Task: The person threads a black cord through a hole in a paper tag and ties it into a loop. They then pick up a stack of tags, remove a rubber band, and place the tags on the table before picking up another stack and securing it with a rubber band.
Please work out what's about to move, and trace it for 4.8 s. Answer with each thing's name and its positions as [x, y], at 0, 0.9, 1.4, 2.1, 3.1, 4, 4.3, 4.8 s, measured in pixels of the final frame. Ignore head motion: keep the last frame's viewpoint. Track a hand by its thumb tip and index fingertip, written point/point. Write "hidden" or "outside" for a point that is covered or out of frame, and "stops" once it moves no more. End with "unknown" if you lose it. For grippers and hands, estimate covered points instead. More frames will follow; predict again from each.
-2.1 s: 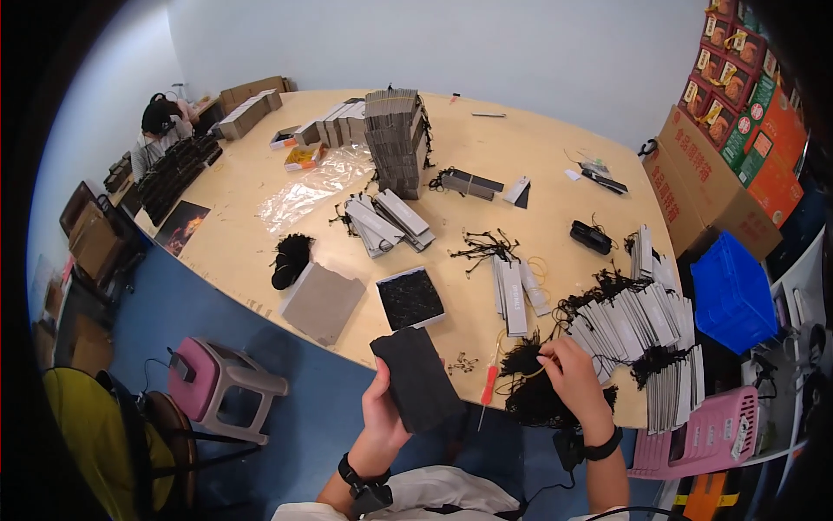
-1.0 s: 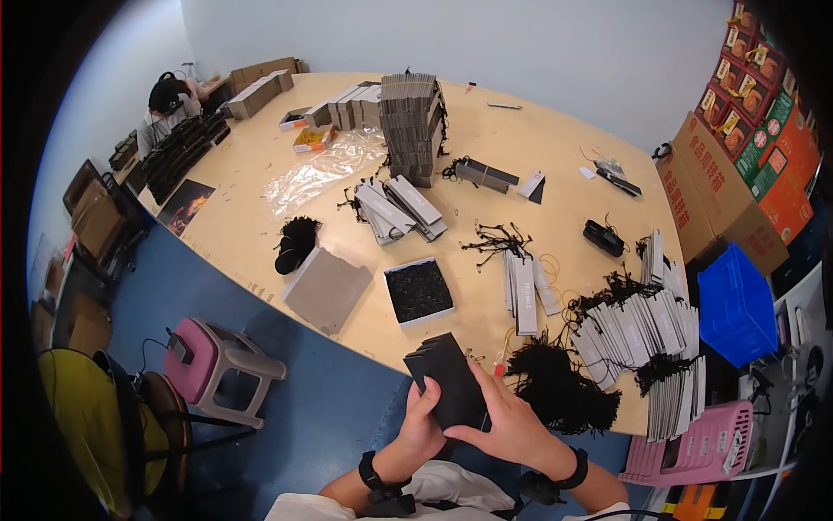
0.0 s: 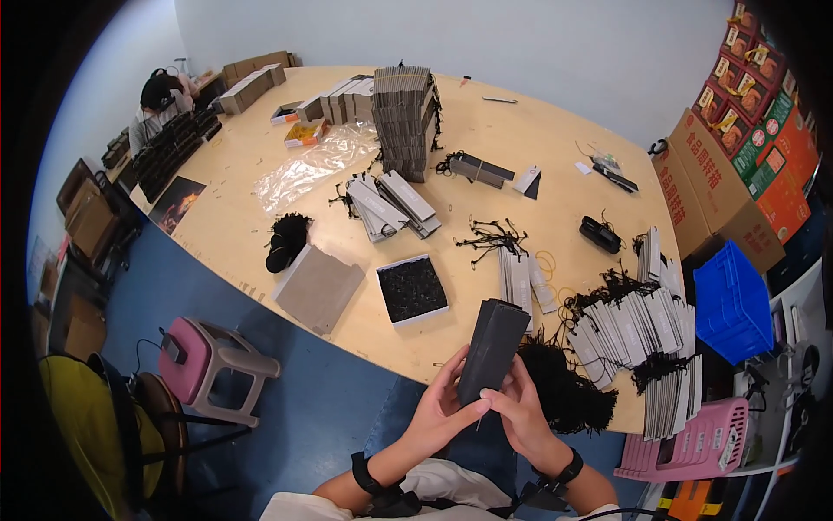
thick stack of black tags: [493, 352] [496, 378] [498, 371] [579, 242] [575, 247] stops
left hand: [488, 405]/[466, 345] [456, 415]/[473, 362] [456, 396]/[484, 380] [391, 372]/[400, 349] [343, 352]/[349, 332] [328, 334]/[324, 316] stops
right hand: [480, 395]/[494, 345] [537, 345]/[508, 352] [537, 355]/[520, 355] [604, 234]/[596, 242] [586, 251]/[589, 234] [590, 256]/[595, 237] stops

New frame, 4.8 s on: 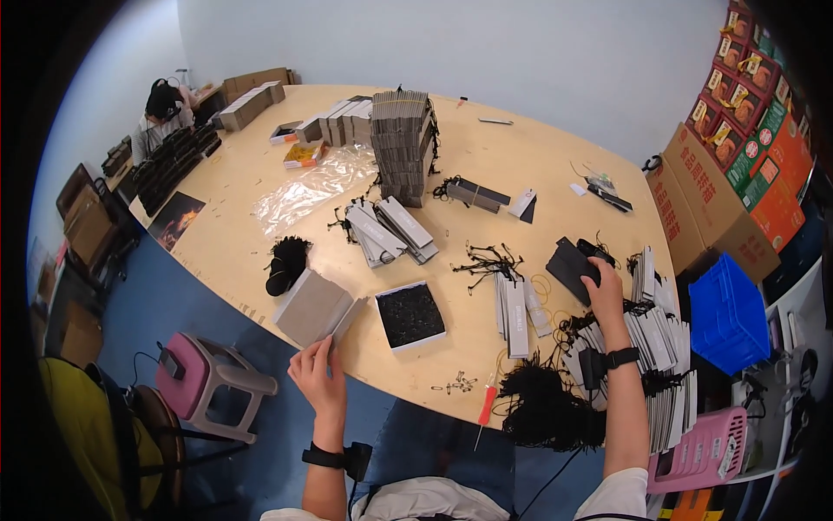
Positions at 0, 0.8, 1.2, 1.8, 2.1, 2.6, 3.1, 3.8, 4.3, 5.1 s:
thin stack of black tags: hidden hidden hidden hidden hidden [584, 265] [579, 319] [566, 390] [572, 399] [569, 391]
thin stack of grey tags: [346, 323] [343, 330] [340, 324] [341, 328] [343, 325] [338, 328] [348, 337] [411, 365] [415, 363] [410, 368]
left hand: [332, 353]/[328, 339] [328, 361]/[322, 350] [331, 355]/[325, 343] [332, 357]/[327, 346] [333, 357]/[329, 346] [326, 358]/[319, 344] [335, 362]/[328, 354] [389, 381]/[379, 362] [396, 385]/[385, 364] [377, 394]/[368, 381]

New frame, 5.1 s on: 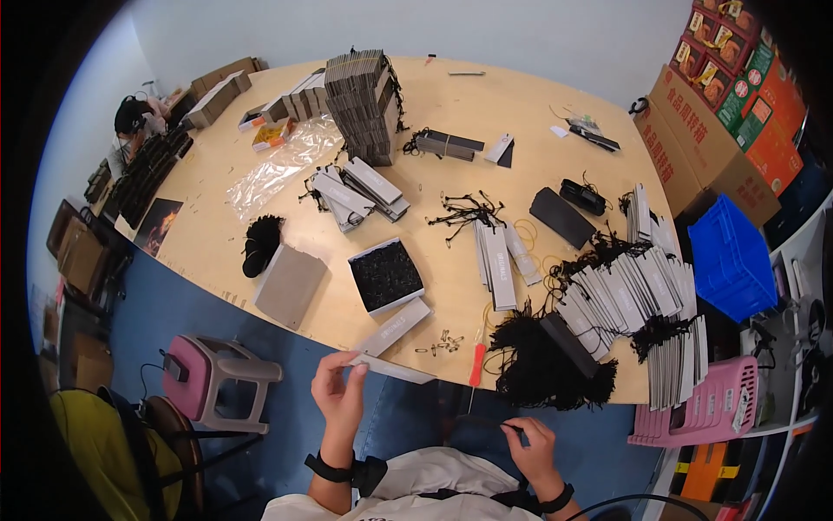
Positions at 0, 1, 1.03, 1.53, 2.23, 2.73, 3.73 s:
grey paper tag: [394, 370] [462, 392] [464, 392] [467, 393] [467, 393] [467, 393] hidden
grey paper tag: hidden hidden hidden [397, 326] [404, 346] [416, 350] [431, 411]
black paper tag: hidden hidden hidden [575, 340] [573, 335] [570, 339] [495, 418]
left hand: [360, 364]/[349, 351] [447, 394]/[446, 385] [439, 391]/[439, 381] [377, 357]/[365, 336] [369, 366]/[365, 355] [378, 369]/[376, 360] [404, 392]/[404, 370]
right hand: [504, 427]/[509, 425] [579, 358]/[592, 345] [578, 358]/[592, 347] [585, 353]/[592, 349] [581, 354]/[589, 348] [581, 354]/[588, 350] [508, 436]/[516, 413]

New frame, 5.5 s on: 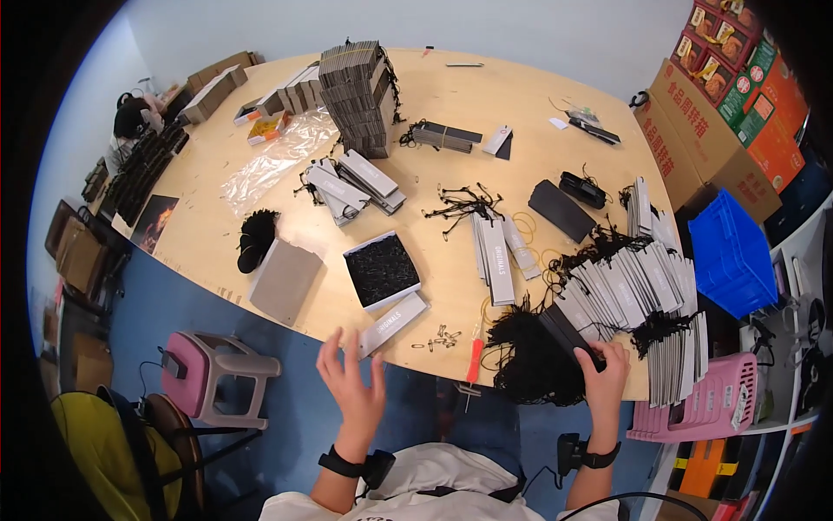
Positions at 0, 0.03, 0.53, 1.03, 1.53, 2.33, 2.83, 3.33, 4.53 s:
grey paper tag: hidden hidden [388, 325] [442, 425] [470, 432] [461, 390] hidden hidden hidden
black paper tag: [573, 336] [573, 336] [494, 416] [489, 411] [490, 413] hidden hidden hidden hidden
grey paper tag: hidden hidden hidden hidden hidden hidden [387, 323] [382, 344] [482, 428]
black paper tag: hidden hidden hidden hidden hidden [567, 340] [575, 338] [499, 411] hidden
left hand: [375, 359]/[361, 338] [368, 355]/[354, 333] [356, 354]/[350, 343] [425, 407]/[433, 396] [457, 416]/[463, 403] [411, 377]/[408, 367] [369, 350]/[357, 333] [344, 360]/[334, 349] [464, 423]/[473, 378]
right hand: [577, 354]/[591, 346] [577, 354]/[591, 345] [519, 422]/[525, 413] [506, 414]/[517, 411] [506, 418]/[508, 415] [575, 355]/[591, 344] [583, 354]/[599, 343] [522, 420]/[529, 414] [584, 355]/[597, 345]

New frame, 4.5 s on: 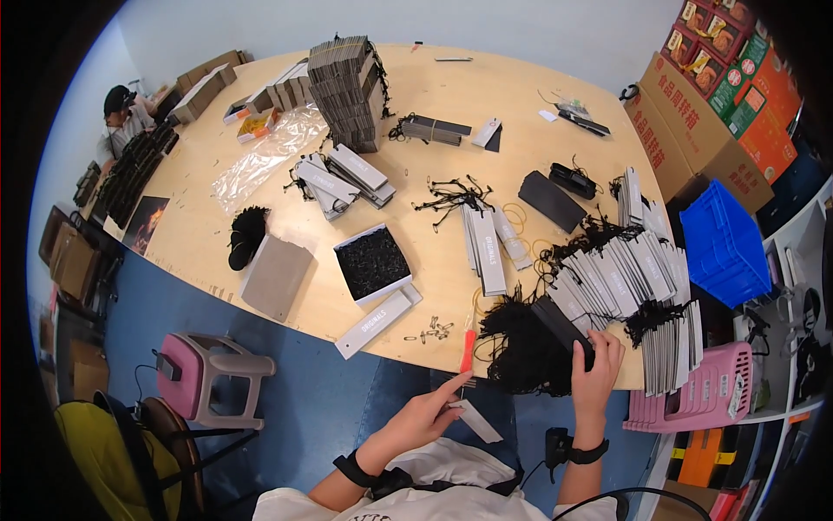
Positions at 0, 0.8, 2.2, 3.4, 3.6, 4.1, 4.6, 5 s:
grey paper tag: [478, 421] [467, 390] hidden hidden hidden hidden hidden hidden
grey paper tag: hidden [380, 318] [444, 422] [461, 389] hidden hidden hidden hidden
black paper tag: [562, 330] [565, 329] [486, 408] hidden hidden hidden hidden hidden
black paper tag: hidden hidden hidden [559, 330] [565, 329] [563, 328] [542, 347] [490, 408]
left hand: [460, 415]/[468, 370] [356, 345]/[345, 327] [431, 402]/[438, 390] [426, 382]/[422, 373] [363, 352]/[351, 334] [359, 346]/[346, 329] [354, 352]/[335, 335] [374, 363]/[345, 342]
right hand: [578, 345]/[591, 335] [568, 348]/[585, 337] [507, 413]/[514, 412] [567, 342]/[585, 332] [568, 344]/[585, 337] [564, 344]/[580, 336] [552, 369]/[568, 346] [505, 420]/[511, 404]

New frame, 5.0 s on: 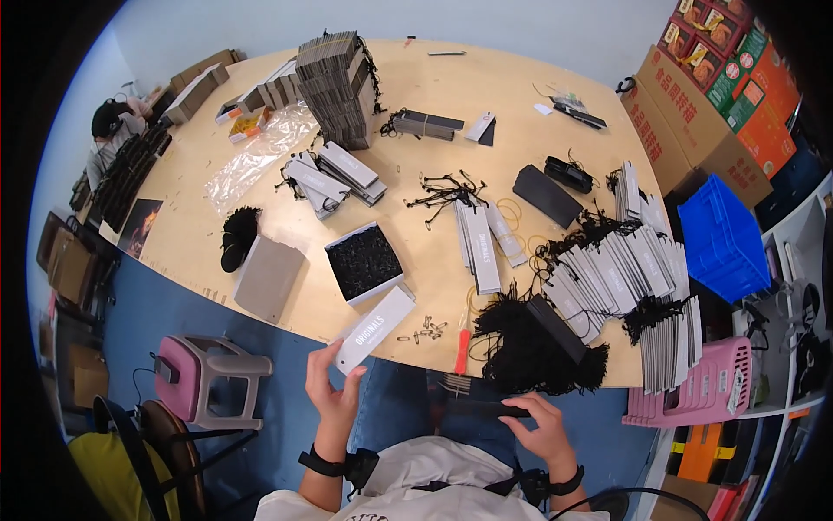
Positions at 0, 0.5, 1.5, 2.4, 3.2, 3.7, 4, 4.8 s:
grey paper tag: [374, 330] [412, 354] [415, 409] [455, 400] hidden hidden hidden hidden
grey paper tag: hidden hidden hidden hidden [367, 323] [367, 334] [402, 388] [460, 419]
black paper tag: hidden hidden hidden hidden [560, 329] [483, 409] stops
left hand: [367, 365]/[338, 344] [399, 385]/[375, 356] [409, 400]/[412, 385] [450, 402]/[445, 393] [350, 351]/[338, 331] [349, 359]/[332, 344] [380, 382]/[368, 359] [449, 411]/[449, 400]
right hand: [501, 420]/[507, 404] [500, 414]/[505, 406] [487, 407]/[492, 405] [490, 403]/[491, 403] [564, 344]/[580, 337] [501, 415]/[508, 408] [510, 410]/[521, 406] [503, 405]/[511, 404]

